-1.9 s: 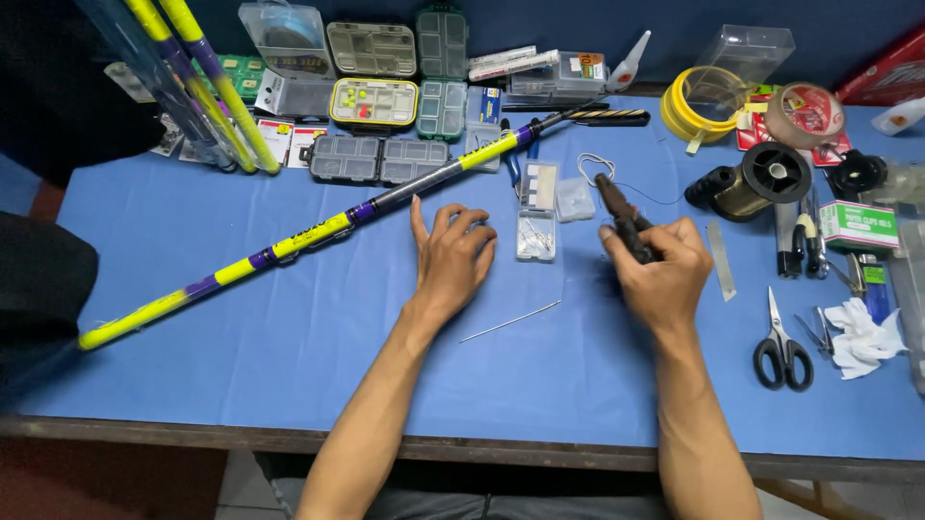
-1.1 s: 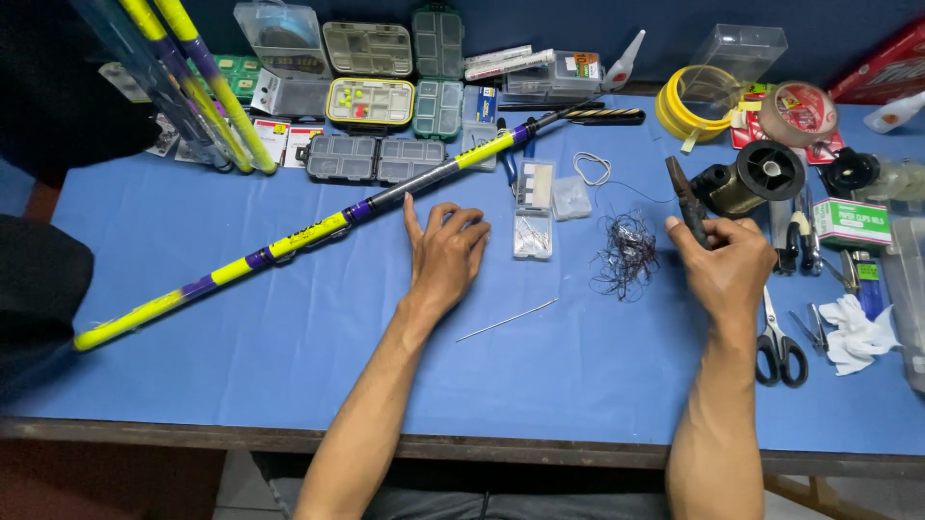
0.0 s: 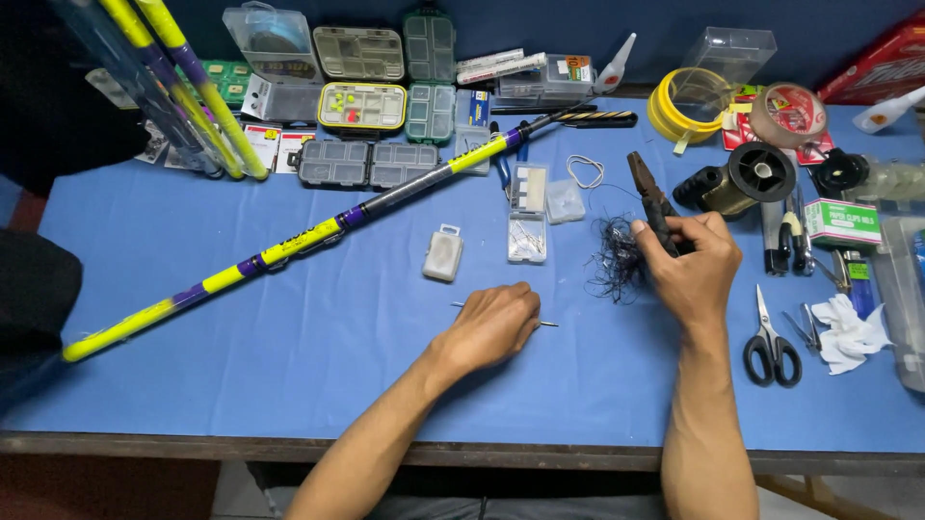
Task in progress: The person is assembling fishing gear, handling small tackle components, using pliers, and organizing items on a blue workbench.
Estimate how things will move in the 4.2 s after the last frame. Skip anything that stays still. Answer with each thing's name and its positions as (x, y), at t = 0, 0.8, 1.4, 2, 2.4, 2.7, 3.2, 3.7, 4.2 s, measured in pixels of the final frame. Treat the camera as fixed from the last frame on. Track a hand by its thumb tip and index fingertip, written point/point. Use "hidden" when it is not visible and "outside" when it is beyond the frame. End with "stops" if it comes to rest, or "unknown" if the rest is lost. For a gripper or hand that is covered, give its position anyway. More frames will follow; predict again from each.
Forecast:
black-handled pliers: (655, 211) (520, 326) stops
long thin metal needle: (506, 313) (428, 206) (458, 220) (465, 219) stops
left hand: (532, 322)/(526, 320) (428, 198)/(429, 204) (462, 219)/(465, 214) (466, 224)/(471, 220) stops
right hand: (638, 226)/(657, 223) (521, 346)/(528, 331) (531, 236)/(536, 230) (528, 240)/(532, 236) (524, 239)/(534, 233) (527, 237)/(533, 237) (538, 222)/(540, 225) (534, 225)/(530, 214) (539, 224)/(532, 213)

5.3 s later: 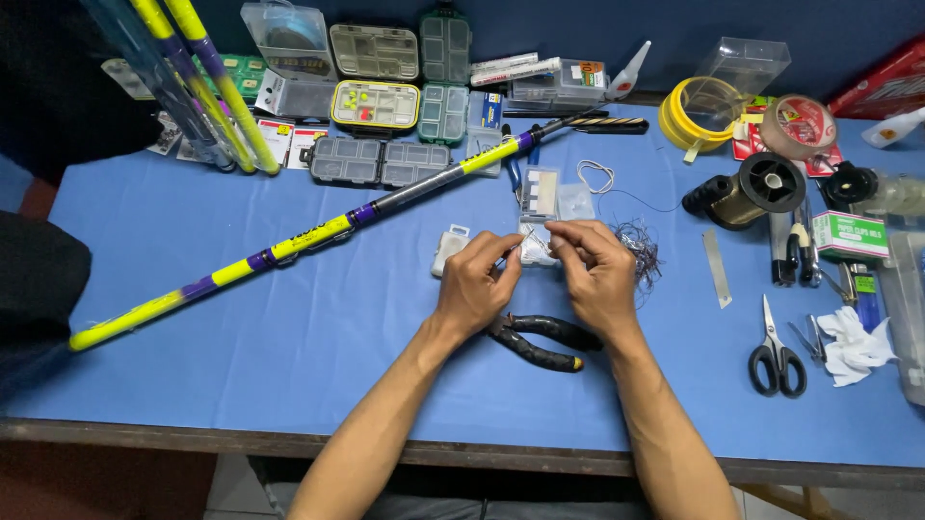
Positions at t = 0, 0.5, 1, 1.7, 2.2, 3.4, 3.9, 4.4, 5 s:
long thin metal needle: (513, 248) (523, 254) (519, 253) (514, 252) (515, 248) hidden hidden (516, 245) (490, 250)
tiny metal wire pin: (543, 225) hidden hidden (538, 242) (539, 240) (535, 252) (538, 255) (530, 239) hidden
left hand: (518, 249)/(523, 239) (528, 259)/(534, 241) (524, 258)/(538, 244) (522, 251)/(526, 237) (524, 248)/(526, 233) (524, 256)/(539, 251) (530, 257)/(544, 254) (518, 244)/(527, 235) (499, 247)/(504, 230)
right hand: (556, 235)/(548, 222) (549, 242)/(553, 246) (549, 247)/(552, 254) (577, 238)/(577, 238) (558, 241)/(556, 229) (544, 245)/(536, 244) (545, 247)/(538, 249) (542, 248)/(537, 244) (513, 345)/(519, 313)

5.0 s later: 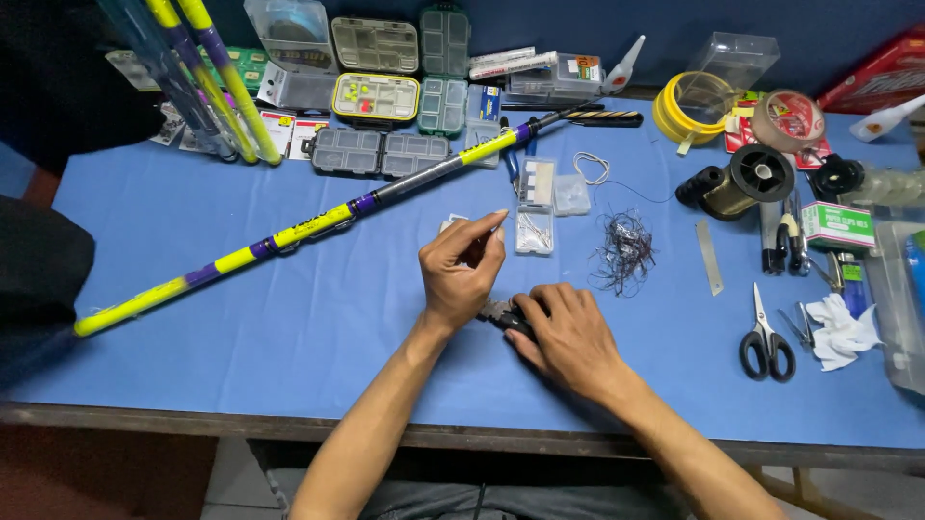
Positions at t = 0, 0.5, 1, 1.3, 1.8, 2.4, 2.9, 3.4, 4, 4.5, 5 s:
black-handled pliers: (520, 321) (602, 308) (577, 331) (579, 338) (587, 342) (588, 364) (586, 350) (588, 368) (591, 367) (594, 352) (570, 356)
long thin metal needle: (488, 234) hidden hidden hidden hidden hidden hidden hidden hidden (504, 336) (504, 336)
small translucent case with hang tab: (451, 227) (451, 227) (451, 227) (451, 227) (451, 227) (451, 227) (451, 227) (451, 227) (451, 227) (451, 227) (462, 259)
tiny metal wire pin: hidden hidden hidden hidden hidden (504, 307) (516, 329) (524, 331) (532, 333) hidden hidden
left hand: (497, 231)/(502, 214) (498, 298)/(496, 282) (507, 315)/(507, 302) (503, 326)/(510, 313) (508, 326)/(514, 317) (515, 333)/(515, 329) (513, 333)/(512, 330) (518, 331)/(521, 331) (528, 334)/(531, 334) (511, 276)/(501, 257) (477, 267)/(471, 231)
right hand: (511, 331)/(517, 299) (580, 317)/(616, 326) (565, 347)/(609, 369) (564, 363)/(604, 363) (605, 341)/(640, 366) (573, 384)/(601, 397) (582, 357)/(637, 378) (572, 388)/(602, 406) (598, 359)/(588, 387) (591, 348)/(594, 376) (564, 352)/(566, 366)

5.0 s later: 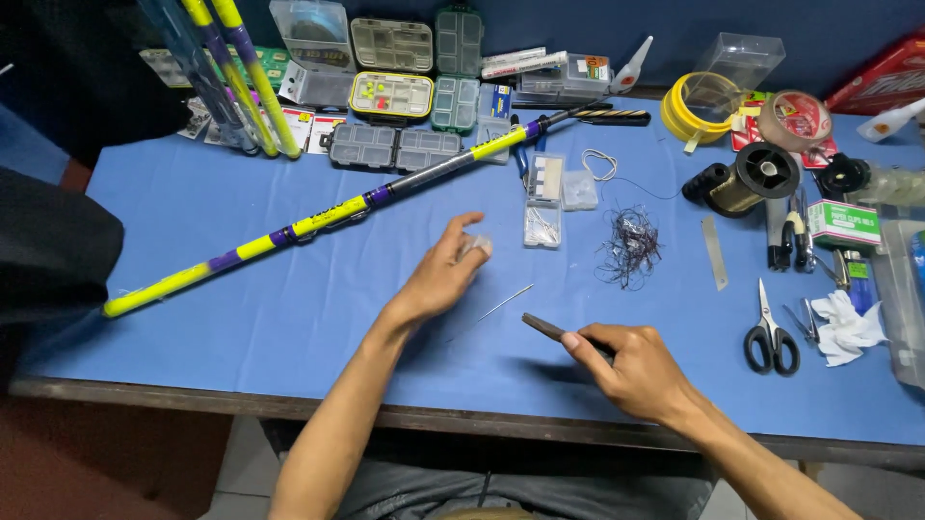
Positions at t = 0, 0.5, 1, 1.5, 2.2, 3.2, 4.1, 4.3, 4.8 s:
black-handled pliers: (575, 341) (564, 368) (570, 354) (570, 343) (576, 295) (589, 329) (593, 346) (593, 346) (606, 340)
small translucent case with hang tab: (473, 248) (488, 337) (535, 306) (474, 279) (430, 271) stops
tiny metal wire pin: hidden hidden hidden hidden (537, 250) (529, 304) (536, 329) (537, 329) hidden
left hand: (486, 256)/(481, 222) (495, 314)/(525, 317) (541, 307)/(541, 294) (481, 279)/(473, 253) (539, 263)/(531, 239) (525, 308)/(528, 303) (531, 332)/(530, 326) (533, 330)/(532, 325) (484, 229)/(489, 225)
right hand: (570, 339)/(572, 354) (563, 367)/(561, 381) (553, 352)/(554, 369) (553, 355)/(578, 337) (557, 308)/(597, 338) (574, 329)/(615, 366) (568, 355)/(618, 379) (567, 361)/(611, 377) (585, 352)/(629, 377)

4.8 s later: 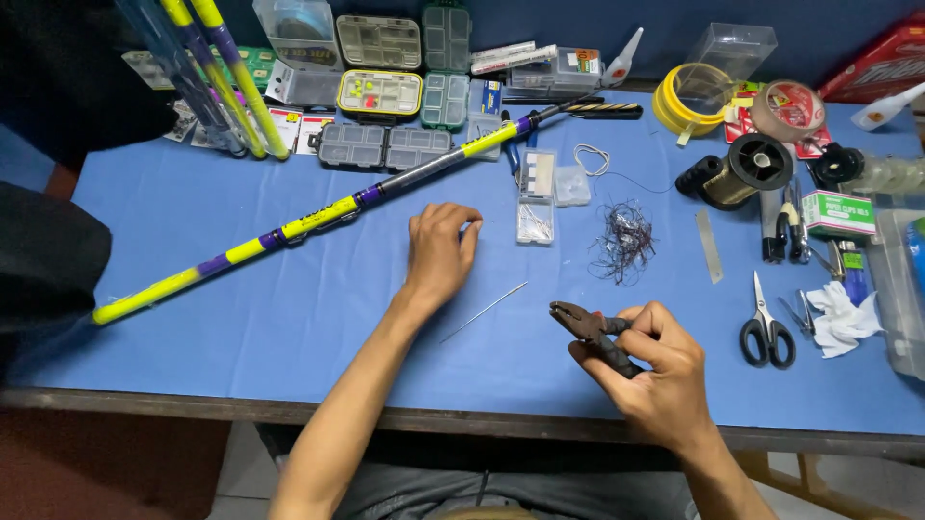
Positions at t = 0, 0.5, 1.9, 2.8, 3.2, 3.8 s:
black-handled pliers: (598, 337) (601, 324) (569, 301) stops
long thin metal needle: (484, 312) (484, 312) hidden (503, 204) (509, 208) (511, 207)
left hand: (476, 227)/(481, 222) (481, 222)/(490, 221) (505, 195)/(505, 185) (501, 215)/(507, 204) (505, 217)/(511, 207) (508, 217)/(512, 207)
right hand: (578, 349)/(623, 374) (578, 341)/(615, 361) (539, 224)/(544, 223) (541, 212)/(541, 212) (540, 209)/(544, 209) (542, 209)/(538, 201)

